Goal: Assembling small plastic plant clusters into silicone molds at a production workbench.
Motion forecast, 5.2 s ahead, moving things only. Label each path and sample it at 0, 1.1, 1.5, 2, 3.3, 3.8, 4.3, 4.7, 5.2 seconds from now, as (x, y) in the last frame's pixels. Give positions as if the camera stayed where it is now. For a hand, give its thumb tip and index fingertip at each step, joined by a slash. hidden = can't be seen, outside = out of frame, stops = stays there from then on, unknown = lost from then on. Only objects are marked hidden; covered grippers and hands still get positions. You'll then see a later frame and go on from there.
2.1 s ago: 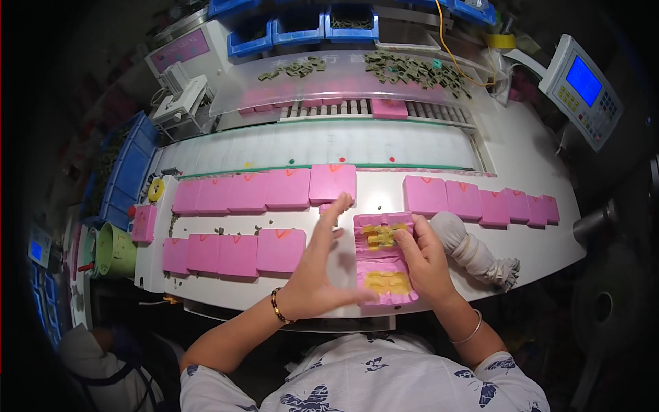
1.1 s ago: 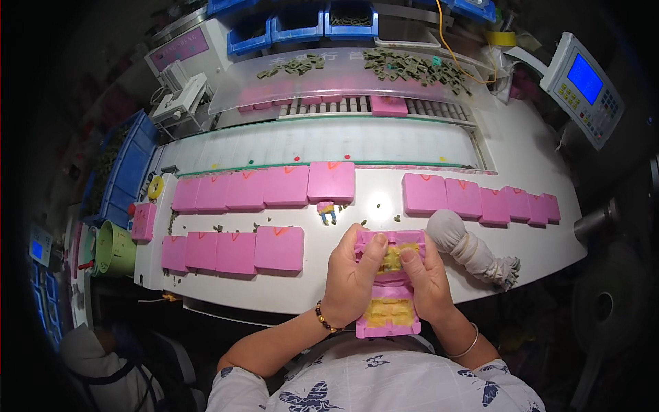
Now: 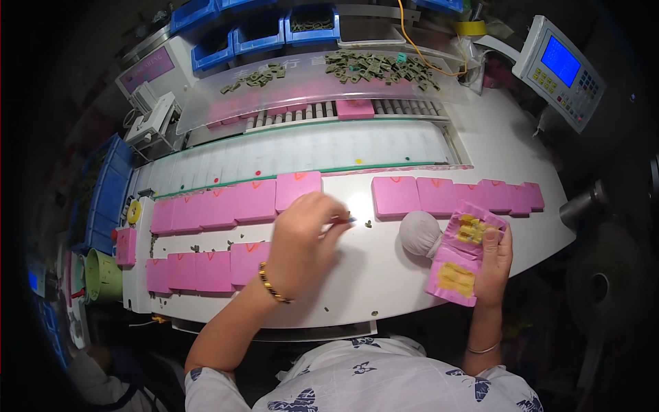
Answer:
pink silicone mold: (464, 254) (415, 277) (406, 283) (403, 284) (367, 287) (367, 295) (368, 283) (361, 284) (344, 283)
small mold insert with blue prongs: (343, 219) (391, 244) (380, 251) (378, 252) (355, 262) (354, 267) (354, 266) hidden hidden
left hand: (343, 225)/(343, 218) (387, 246)/(377, 230) (372, 252)/(360, 240) (371, 253)/(352, 237) (368, 270)/(366, 241) (359, 270)/(361, 249) (357, 274)/(357, 245) (339, 263)/(357, 250) (342, 265)/(343, 251)
right hand: (491, 230)/(480, 220) (430, 234)/(415, 221) (414, 243)/(406, 237) (407, 248)/(404, 240) (387, 252)/(375, 247) (383, 262)/(374, 255) (381, 273)/(377, 258) (386, 264)/(375, 240) (376, 277)/(371, 247)

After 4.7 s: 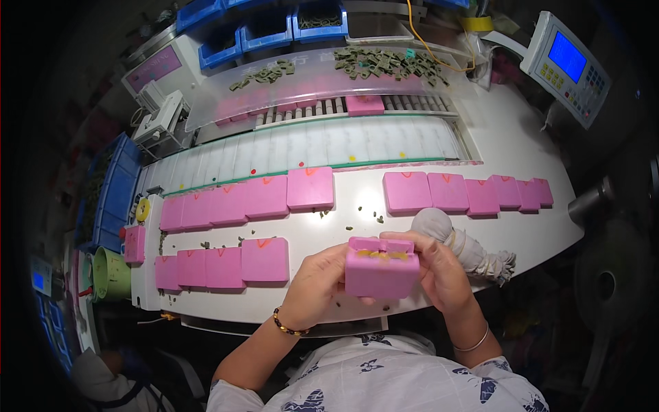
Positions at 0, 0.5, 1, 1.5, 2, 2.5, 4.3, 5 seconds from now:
pink silicone mold: (382, 269) (367, 267) (323, 192) (249, 142) (217, 141) stops
left hand: (354, 256)/(371, 244) (356, 258)/(357, 245) (343, 208)/(318, 184) (261, 151)/(240, 144) (276, 217)/(267, 196) (283, 256)/(280, 247) (221, 218)/(216, 214) (105, 190)/(92, 173)
right hand: (400, 257)/(389, 234) (390, 270)/(385, 241) (390, 224)/(382, 196) (491, 176)/(485, 161) (558, 109)/(562, 100) (559, 100)/(559, 96) (565, 99)/(562, 88) (410, 220)/(404, 204)

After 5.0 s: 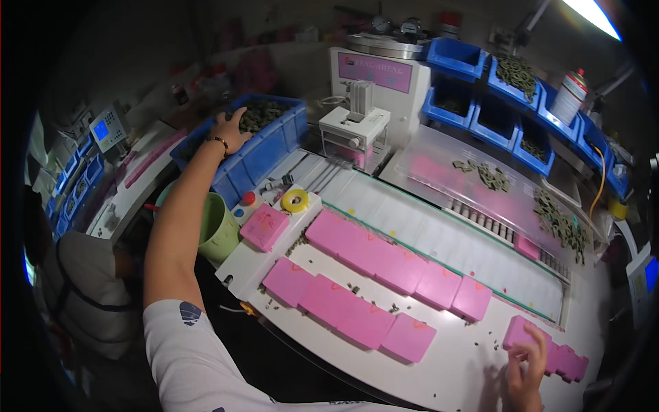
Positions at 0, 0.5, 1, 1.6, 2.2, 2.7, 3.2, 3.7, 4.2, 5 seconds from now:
left hand: (246, 135)/(241, 108) (250, 111)/(246, 97) (244, 98)/(240, 91) (240, 100)/(242, 90) (220, 102)/(221, 100) (237, 107)/(231, 106) (196, 96)/(200, 110) (254, 115)/(256, 115) (215, 157)/(214, 144) (199, 125)/(195, 130)
right hand: (512, 356)/(518, 345) (483, 348)/(482, 341) (474, 338)/(472, 330) (474, 336)/(472, 328) (475, 336)/(472, 328) (473, 340)/(471, 332) (476, 351)/(473, 342) (423, 363)/(427, 334) (420, 369)/(420, 343) (430, 363)/(426, 341)

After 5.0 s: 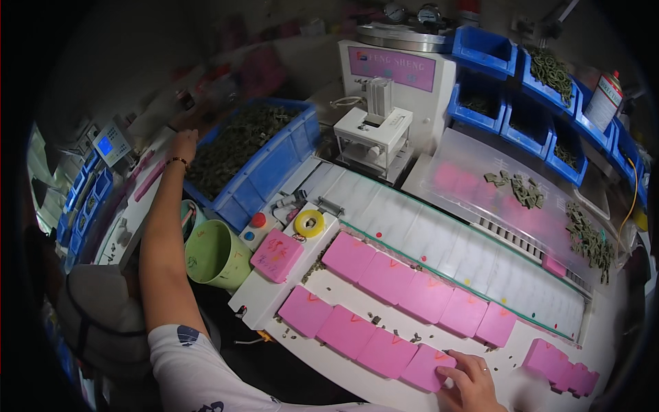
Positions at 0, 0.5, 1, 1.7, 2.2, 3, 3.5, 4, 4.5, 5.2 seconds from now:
pink silicone mold: (427, 368) (427, 368) (427, 368) (427, 368) (427, 368) (427, 368) (423, 368) (476, 387) (481, 396) (474, 393)
left hand: (196, 135)/(194, 140) (204, 152)/(202, 149) (222, 129)/(221, 129) (282, 112)/(284, 106) (322, 112)/(326, 102) (427, 389)/(444, 366) (406, 386)/(433, 349) (468, 396)/(482, 380) (478, 400)/(488, 388) (484, 367)/(479, 366)
right hand: (447, 387)/(444, 369) (446, 388)/(443, 371) (434, 395)/(442, 369) (425, 400)/(434, 371) (436, 407)/(446, 388) outside outside outside (484, 406)/(490, 397) (473, 410)/(489, 404)

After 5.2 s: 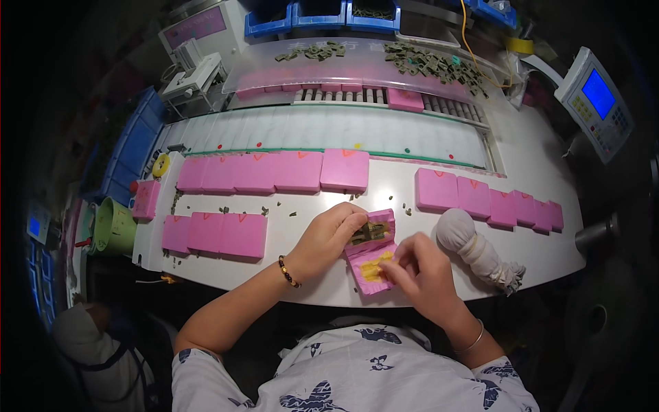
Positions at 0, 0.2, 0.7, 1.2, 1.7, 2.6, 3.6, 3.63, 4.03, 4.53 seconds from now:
dark green molded cluster: (369, 233) (366, 235) (366, 235) (369, 242) (371, 244) (367, 237) (329, 223) (330, 222) (363, 236) (368, 248)
small mold insert with blue prongs: hidden hidden hidden (387, 244) (393, 245) (388, 235) (474, 217) (486, 213) (410, 228) (403, 253)
left hand: (359, 216)/(364, 222) (352, 216)/(361, 224) (352, 213)/(366, 225) (360, 215)/(369, 228) (360, 217)/(368, 229) (382, 246)/(375, 214) (358, 237)/(360, 226) (351, 234)/(353, 223) (368, 244)/(365, 225) (368, 258)/(369, 243)
right hand: (382, 272)/(399, 260) (388, 250)/(398, 231) (376, 252)/(392, 223) (366, 255)/(377, 227) (371, 254)/(379, 236) (395, 226)/(381, 226) (463, 223)/(460, 214) (479, 218)/(474, 209) (392, 230)/(387, 220) (384, 251)/(387, 244)

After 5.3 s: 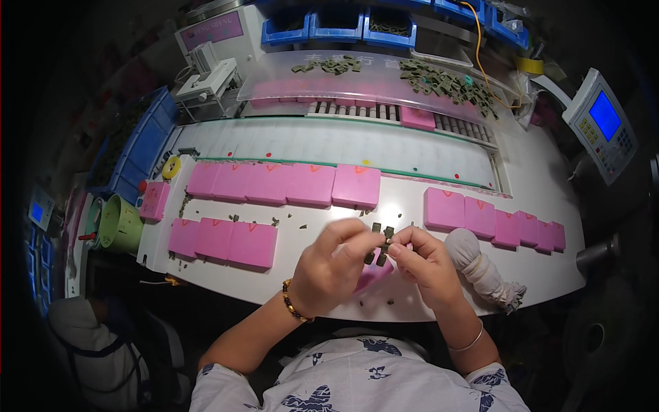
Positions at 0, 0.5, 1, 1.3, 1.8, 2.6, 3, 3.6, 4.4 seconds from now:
pink silicone mold: (374, 271) (374, 271) (374, 271) (374, 271) (363, 255) (373, 265) stops
dark green molded cluster: (380, 244) (342, 231) hidden hidden hidden hidden hidden hidden hidden
small mold insert with blue prongs: (398, 256) (392, 248) (389, 247) (402, 256) (380, 291) (446, 207) stops
white tied cloth powder pouch: (482, 270) (482, 270) (482, 270) (482, 270) (482, 270) (482, 270) (475, 259) (436, 230) (436, 270)
left hand: (360, 248)/(376, 233) (330, 228)/(335, 222) (152, 140)/(155, 135) (347, 255)/(345, 218) (361, 234)/(355, 224) (364, 302)/(365, 225) (360, 300)/(355, 214) (358, 298)/(343, 202) (357, 301)/(352, 216)
right hand: (390, 249)/(389, 252) (379, 253)/(379, 236) (402, 245)/(392, 223) (416, 257)/(412, 238) (389, 293)/(390, 287) (448, 211)/(451, 204) (466, 276)/(465, 232) (402, 247)/(369, 223) (397, 298)/(374, 274)

